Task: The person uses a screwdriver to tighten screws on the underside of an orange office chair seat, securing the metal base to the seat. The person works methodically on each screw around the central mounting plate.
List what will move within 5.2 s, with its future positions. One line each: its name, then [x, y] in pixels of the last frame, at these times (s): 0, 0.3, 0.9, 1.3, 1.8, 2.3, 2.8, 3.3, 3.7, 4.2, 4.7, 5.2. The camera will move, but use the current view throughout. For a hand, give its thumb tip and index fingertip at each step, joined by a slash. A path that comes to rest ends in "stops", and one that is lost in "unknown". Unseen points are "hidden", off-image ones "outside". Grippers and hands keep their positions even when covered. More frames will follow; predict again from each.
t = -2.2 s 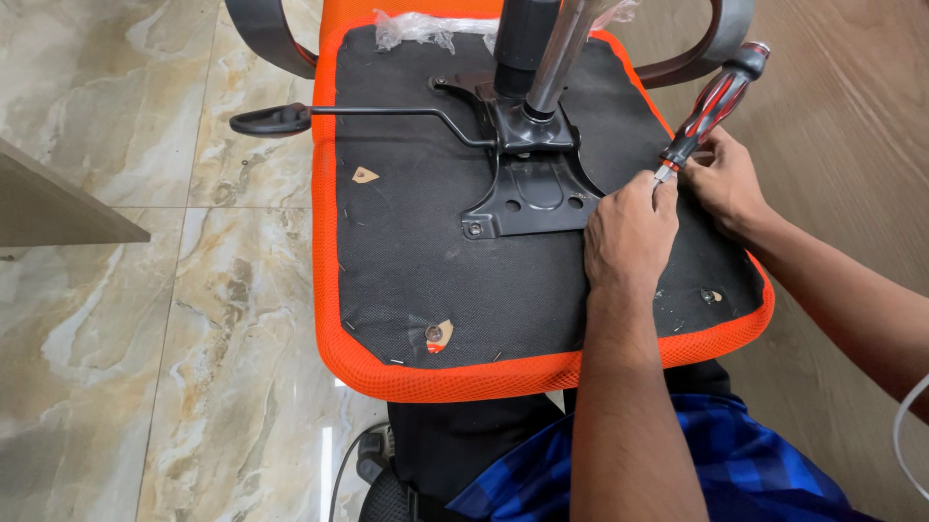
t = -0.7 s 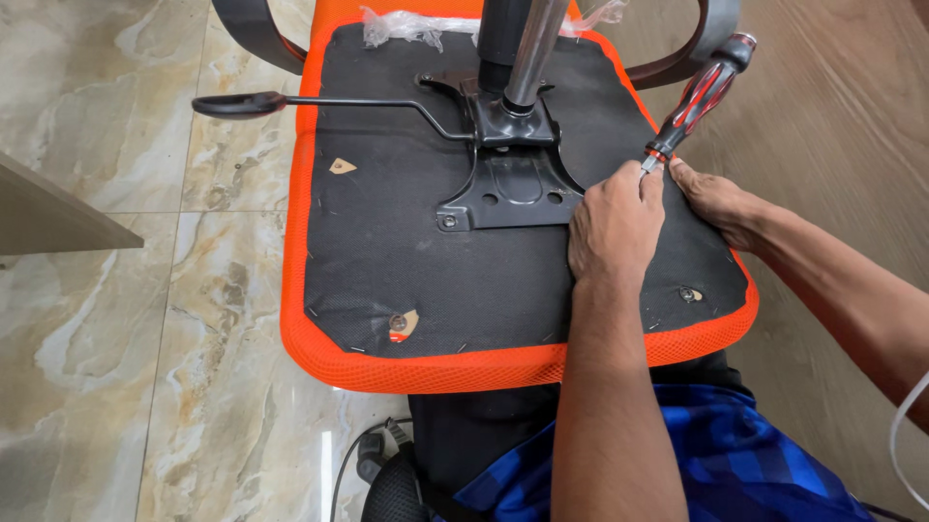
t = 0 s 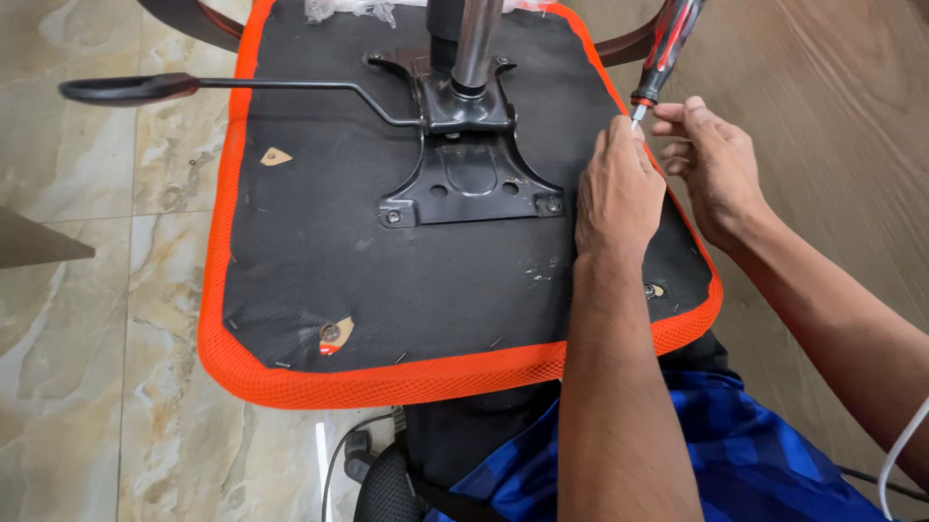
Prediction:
red and black screwdriver: [662, 61] [695, 62] [758, 29] [745, 36] [724, 38] [711, 34] [685, 20] [712, 19] [705, 23] [710, 28] [705, 33] [703, 32]
left hand: [640, 135]/[634, 138] [644, 145]/[645, 142] [619, 175]/[607, 142] [614, 168]/[606, 138] [616, 169]/[610, 137] [656, 89]/[650, 89] [629, 105]/[629, 104] [666, 72]/[661, 58] [662, 77]/[660, 66] [662, 94]/[660, 84] [658, 101]/[656, 92] [652, 122]/[645, 111]
right hand: [693, 107]/[664, 120] [663, 112]/[654, 113] [714, 54]/[720, 42] [703, 61]/[708, 52] [682, 61]/[689, 52] [656, 67]/[690, 46] [681, 48]/[673, 15] [672, 48]/[694, 30] [673, 61]/[685, 40] [671, 53]/[679, 27] [687, 64]/[692, 36] [675, 60]/[687, 26]

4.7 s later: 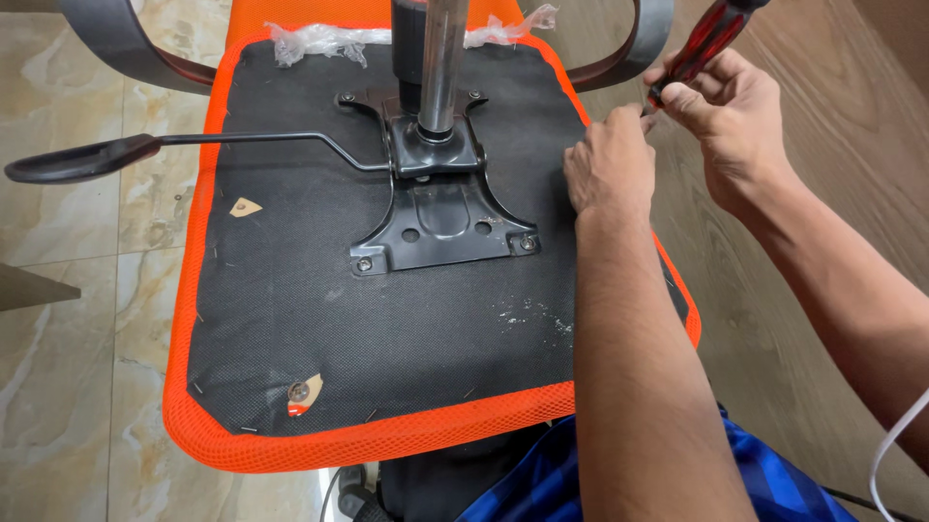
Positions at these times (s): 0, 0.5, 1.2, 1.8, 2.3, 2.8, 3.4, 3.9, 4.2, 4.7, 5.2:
left hand: [644, 128]/[642, 120] [639, 149]/[632, 138] [620, 152]/[618, 134] [624, 144]/[626, 136] [626, 154]/[626, 149] [621, 159]/[624, 149] [624, 165]/[623, 147] [623, 161]/[623, 154] [634, 142]/[637, 141] [623, 146]/[625, 147] [632, 156]/[623, 140]
right hand: [669, 96]/[674, 68] [658, 92]/[668, 59] [657, 87]/[664, 64] [647, 103]/[649, 81] [653, 98]/[656, 90] [656, 99]/[668, 82] [653, 95]/[677, 80] [664, 99]/[675, 70] [655, 97]/[658, 71] [643, 104]/[660, 85] [643, 98]/[676, 64]

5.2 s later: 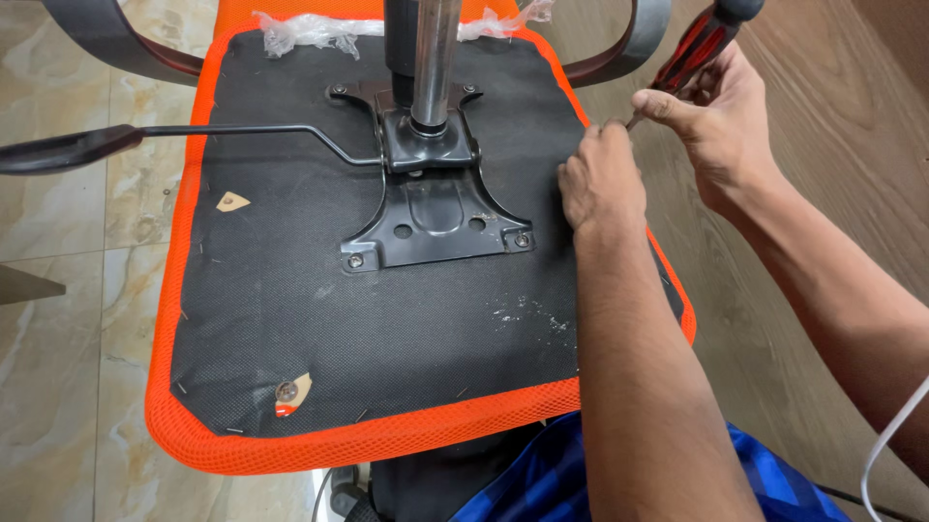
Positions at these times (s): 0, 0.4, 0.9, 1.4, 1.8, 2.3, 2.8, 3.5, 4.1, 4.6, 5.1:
red and black screwdriver: [682, 65] [681, 73] [670, 70] [689, 70] [702, 83] [695, 79] [693, 78] [702, 76] [704, 71] [694, 62] [702, 70]
left hand: [627, 155]/[618, 139] [622, 153]/[621, 147] [617, 160]/[614, 151] [613, 155]/[615, 155] [614, 160]/[621, 151] [624, 168]/[622, 149] [628, 169]/[625, 145] [645, 152]/[637, 128] [662, 124]/[644, 100] [655, 131]/[655, 104] [669, 134]/[664, 103]
right hand: [638, 96]/[671, 63] [642, 113]/[642, 83] [640, 113]/[639, 84] [662, 115]/[671, 75] [650, 102]/[680, 80] [648, 100]/[678, 83] [649, 100]/[670, 82] [649, 94]/[677, 80] [654, 94]/[685, 88] [692, 82]/[688, 57] [687, 102]/[692, 65]

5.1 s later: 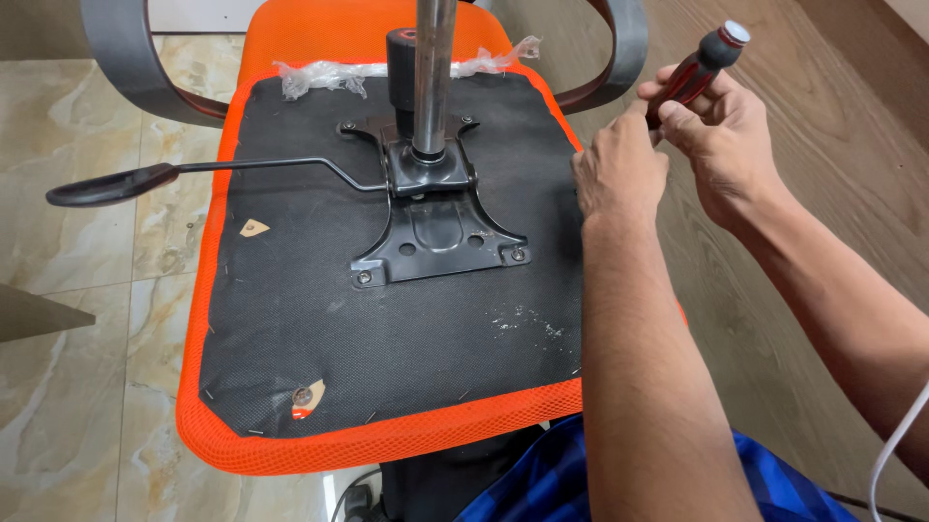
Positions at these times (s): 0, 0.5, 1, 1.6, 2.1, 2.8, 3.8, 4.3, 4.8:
left hand: [655, 147]/[650, 118] [649, 153]/[643, 114] [638, 161]/[630, 127] [648, 141]/[637, 120] [649, 143]/[631, 126] [628, 156]/[622, 138] [635, 161]/[634, 140] [636, 165]/[632, 145] [620, 144]/[622, 135]
right hand: [667, 117]/[670, 83] [660, 114]/[662, 85] [650, 114]/[655, 86] [646, 105]/[673, 91] [645, 103]/[671, 78] [661, 117]/[664, 94] [650, 100]/[657, 95] [647, 107]/[661, 91] [628, 116]/[641, 99]

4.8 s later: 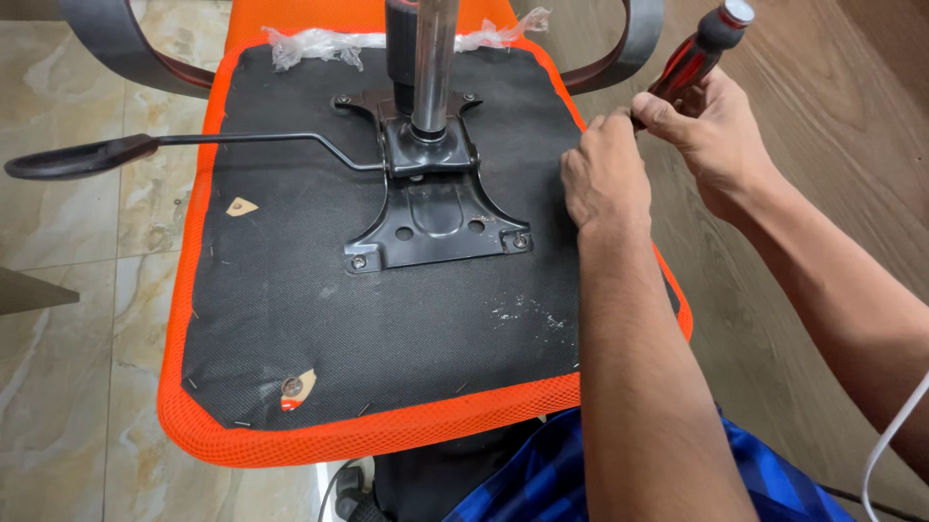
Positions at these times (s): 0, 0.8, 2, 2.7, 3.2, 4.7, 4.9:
left hand: [625, 129]/[627, 120] [631, 144]/[633, 122] [671, 106]/[646, 78] [653, 121]/[643, 97] [629, 135]/[625, 123] [649, 111]/[631, 87] [620, 144]/[610, 126]
right hand: [635, 100]/[649, 81] [668, 85]/[659, 66] [659, 77]/[677, 65] [664, 85]/[681, 65] [641, 76]/[654, 58] [656, 73]/[660, 54] [681, 67]/[684, 58]

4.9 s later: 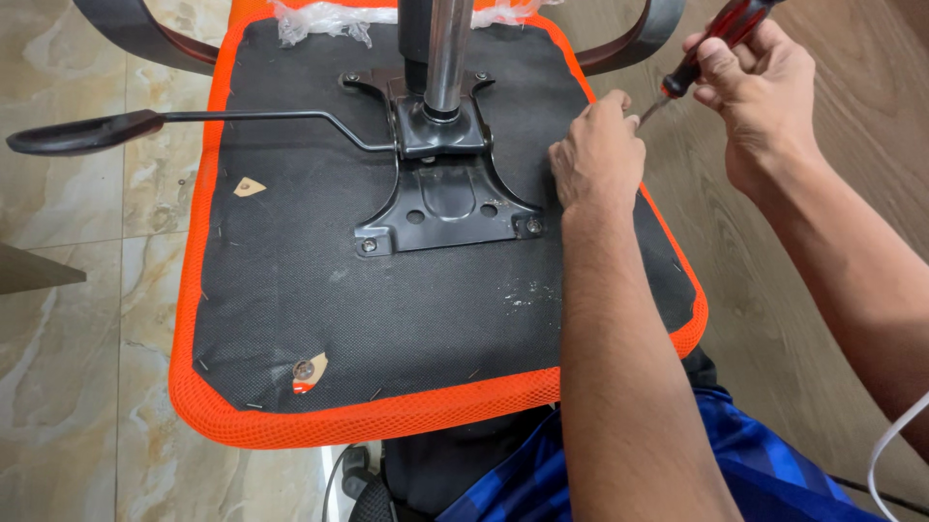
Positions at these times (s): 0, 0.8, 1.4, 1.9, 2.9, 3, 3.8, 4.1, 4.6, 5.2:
red and black screwdriver: [701, 55] [764, 113] [765, 163] [704, 174] [730, 169] [726, 170] [731, 177] [736, 178] [724, 189] [738, 214]
left hand: [634, 121]/[624, 102] [612, 186]/[610, 170] [608, 212]/[610, 185] [594, 218]/[601, 196] [632, 243]/[657, 228] [638, 259]/[662, 243] [588, 240]/[614, 216] [586, 240]/[615, 215] [682, 257]/[679, 232] [685, 265]/[683, 249]
right hand: [702, 39]/[706, 29] [794, 87]/[810, 69] [788, 141]/[801, 128] [740, 117]/[725, 130] [764, 142]/[736, 109] [749, 160]/[735, 114] [758, 161]/[761, 142] [761, 157]/[770, 151] [758, 191]/[753, 160] [760, 117]/[779, 163]

